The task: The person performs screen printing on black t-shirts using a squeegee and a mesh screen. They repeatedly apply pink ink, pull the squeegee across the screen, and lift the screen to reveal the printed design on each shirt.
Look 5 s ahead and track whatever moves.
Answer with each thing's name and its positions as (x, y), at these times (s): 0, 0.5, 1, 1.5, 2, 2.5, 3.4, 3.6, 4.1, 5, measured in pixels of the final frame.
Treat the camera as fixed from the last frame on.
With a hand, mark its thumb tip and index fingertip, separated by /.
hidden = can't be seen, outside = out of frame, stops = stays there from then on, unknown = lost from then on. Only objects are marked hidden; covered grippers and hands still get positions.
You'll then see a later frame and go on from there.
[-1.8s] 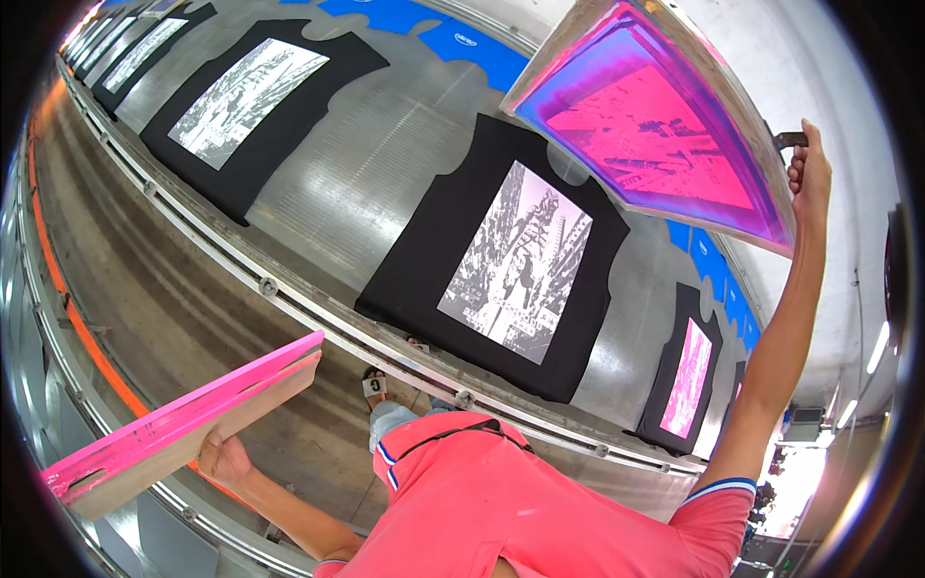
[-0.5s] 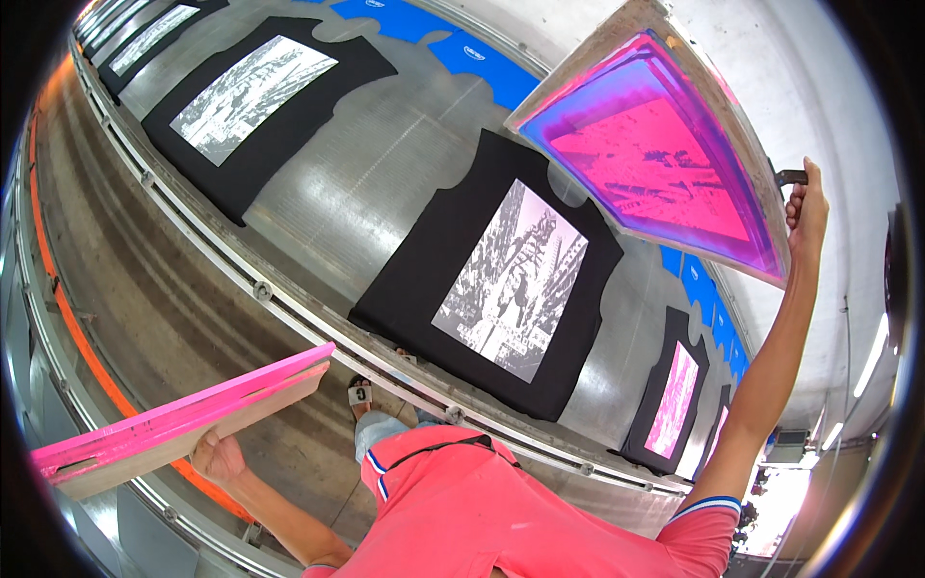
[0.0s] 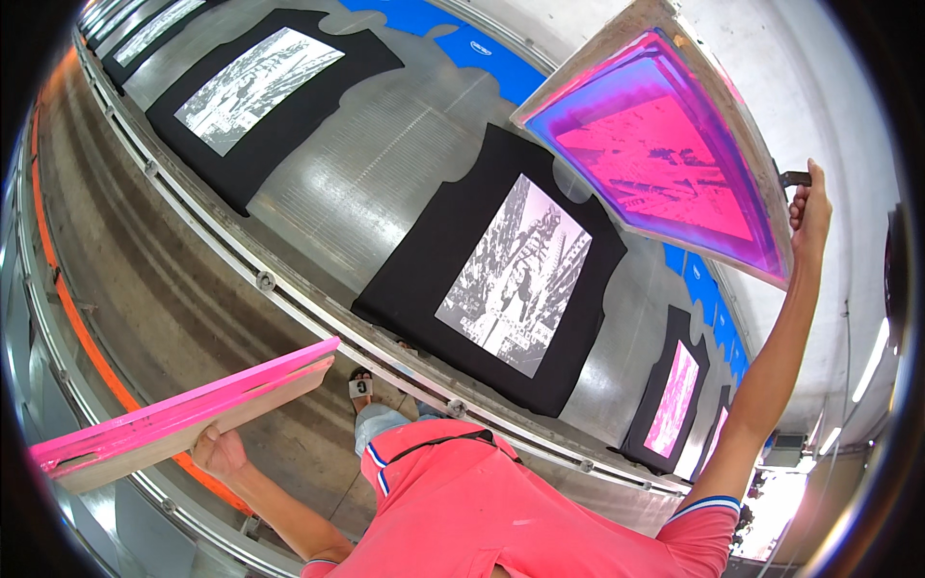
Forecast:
metal-framed printing screen with pink ink: (658, 159) (661, 165) (669, 200) (560, 291) (523, 281) (537, 281) stops
wooden squeegee with pink blade: (188, 416) (178, 429) (159, 430) (148, 383) (293, 239) (360, 248) (391, 256) (414, 280) (569, 346) (403, 336)
left hand: (209, 435)/(181, 405) (196, 449)/(167, 420) (175, 457)/(147, 423) (126, 415)/(124, 357) (259, 241)/(270, 214) (353, 246)/(327, 218) (340, 214)/(315, 204) (342, 230)/(341, 223) (557, 408)/(572, 374) (380, 378)/(365, 299)
right hand: (811, 159)/(803, 190) (803, 167)/(794, 198) (784, 212)/(771, 246) (493, 404)/(496, 414) (442, 403)/(447, 408) (577, 333)/(578, 340) (592, 354)/(598, 354) (603, 387)/(605, 385) (594, 430)/(587, 433) (602, 365)/(599, 362)

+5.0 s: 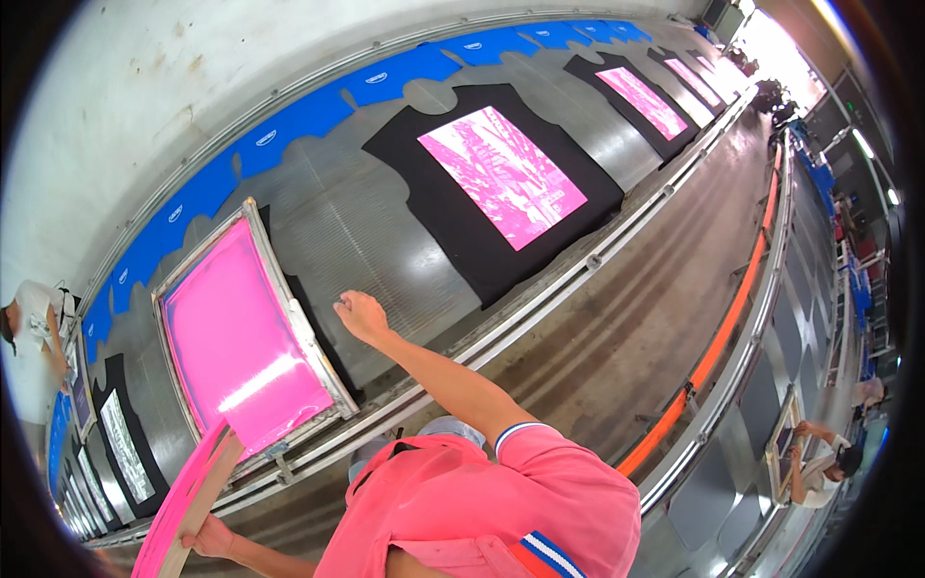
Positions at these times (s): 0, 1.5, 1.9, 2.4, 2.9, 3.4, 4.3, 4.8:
wooden squeegee with pink blade: (188, 506) (151, 523) (154, 529) (146, 410) (250, 402) (224, 323) (221, 322) (281, 438)
left hand: (178, 539)/(164, 513) (155, 536)/(146, 514) (153, 541)/(146, 523) (175, 445)/(169, 435) (242, 412)/(247, 398) (218, 330)/(220, 324) (195, 350)/(197, 339) (247, 465)/(244, 447)
right hand: (338, 305)/(346, 298) (300, 277)/(312, 271) (325, 277)/(333, 273) (325, 286)/(333, 285) (315, 290)/(330, 292) (260, 292)/(265, 284) (266, 289)/(259, 283) (330, 411)/(319, 404)

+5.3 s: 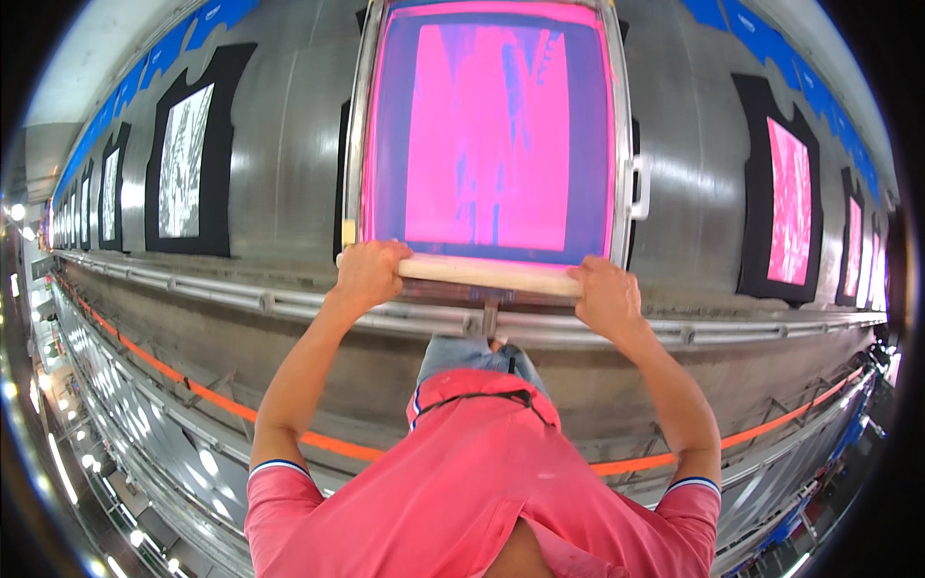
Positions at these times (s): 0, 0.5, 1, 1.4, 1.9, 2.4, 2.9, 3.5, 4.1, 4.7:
wooden squeegee with pink blade: (486, 272) (491, 10) (491, 80) (485, 253) (478, 267) (477, 276) (474, 275) (476, 288) (484, 200) (494, 7)
left hand: (392, 265)/(407, 248) (415, 12)/(422, 8) (407, 84)/(419, 72) (396, 253)/(410, 227) (396, 271)/(399, 253) (441, 284)/(451, 263) (442, 284)/(459, 264) (454, 291)/(465, 276) (446, 186)/(450, 176) outside
right hand: (587, 287)/(574, 269) (588, 21)/(574, 14) (592, 92)/(572, 78) (578, 263)/(567, 239) (549, 264)/(561, 222) (617, 164)/(623, 154) (621, 158)/(618, 156) (633, 160)/(627, 157) (648, 170)/(645, 169) (655, 183)/(651, 181)

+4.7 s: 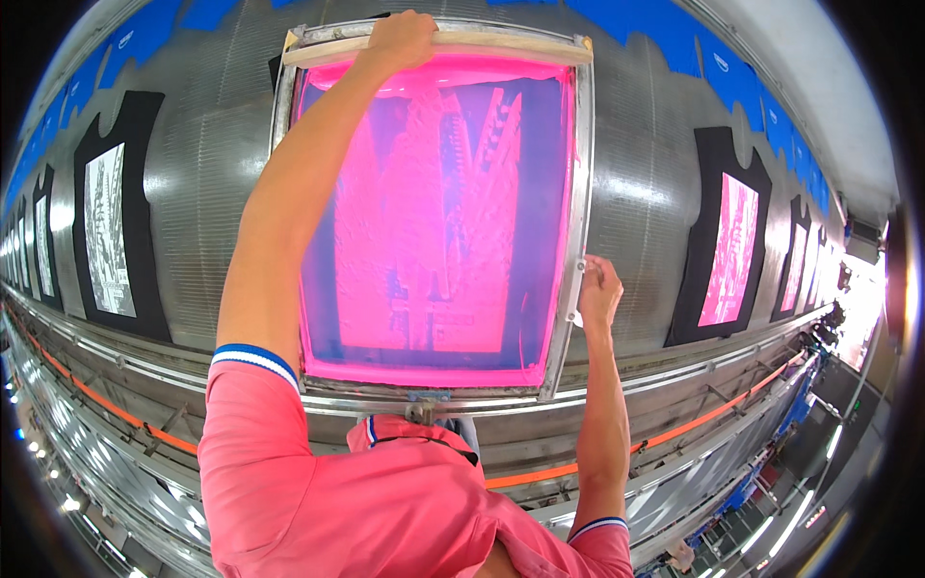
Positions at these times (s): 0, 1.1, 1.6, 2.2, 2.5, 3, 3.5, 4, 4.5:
metal-framed printing screen with pink ink: (431, 210) (425, 229) (267, 208) (150, 198) (140, 204) (133, 207) (135, 207) (139, 209) (144, 226)
wooden squeegee with pink blade: (437, 52) (412, 384) (271, 370) (153, 335) (138, 330) (130, 328) (126, 324) (131, 331) (111, 236)
left hand: (420, 42)/(428, 37) (404, 391)/(406, 372) (262, 374)/(262, 365) (138, 342)/(140, 329) (124, 334)/(126, 322) (117, 328)/(119, 319) (114, 325)/(116, 322) (120, 333)/(121, 326) (108, 240)/(112, 228)
right hand: (592, 265)/(588, 259) (603, 230)/(601, 228) (463, 216)/(475, 204) (189, 234)/(205, 225) (165, 236)/(180, 227) (157, 234)/(171, 227) (158, 231)/(170, 224) (170, 226)/(179, 225) (132, 229)/(138, 225)

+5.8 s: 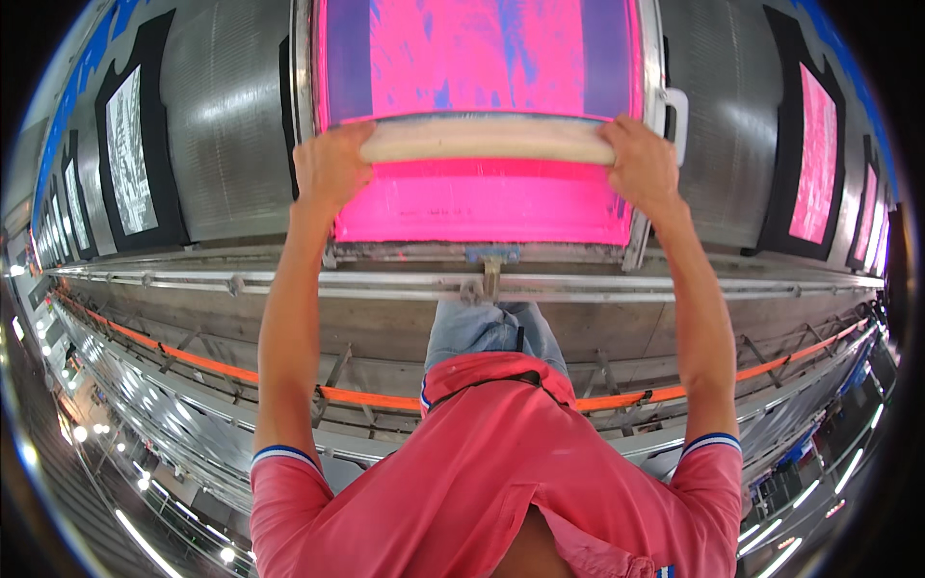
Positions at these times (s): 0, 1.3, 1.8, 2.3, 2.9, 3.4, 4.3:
metal-framed printing screen with pink ink: (480, 79) (480, 79) (480, 79) (480, 79) (480, 79) (475, 48) (484, 55)
wooden squeegee with pink blade: (484, 140) outside outside (478, 231) (474, 216) (476, 194) outside
left hand: (356, 157)/(370, 126) outside (336, 2)/outside (359, 245)/(373, 216) (440, 227)/(441, 198) (443, 201)/(449, 192) outside
right hand: (618, 154)/(606, 136) outside (612, 1)/outside (594, 241)/(583, 218) (656, 113)/(673, 95) (666, 93)/(662, 87) (680, 111)/(674, 109)

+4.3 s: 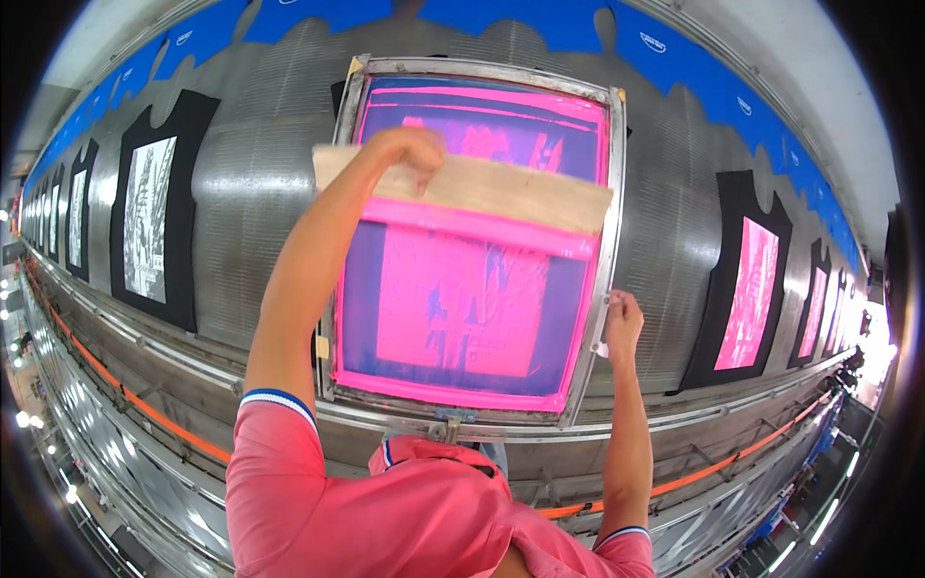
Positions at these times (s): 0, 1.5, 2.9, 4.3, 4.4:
metal-framed printing screen with pink ink: (470, 238) (463, 255) (164, 203) (151, 227) (151, 227)
wooden squeegee with pink blade: (462, 192) (432, 403) (160, 315) (164, 307) (162, 304)
left hand: (418, 176)/(427, 169) (420, 409)/(429, 390) (144, 315)/(148, 307) (161, 311)/(163, 307) (161, 309)/(163, 307)
right hand: (616, 299)/(613, 296) (629, 276)/(632, 278) (206, 229)/(220, 227) (240, 217)/(252, 213) (241, 212)/(255, 210)

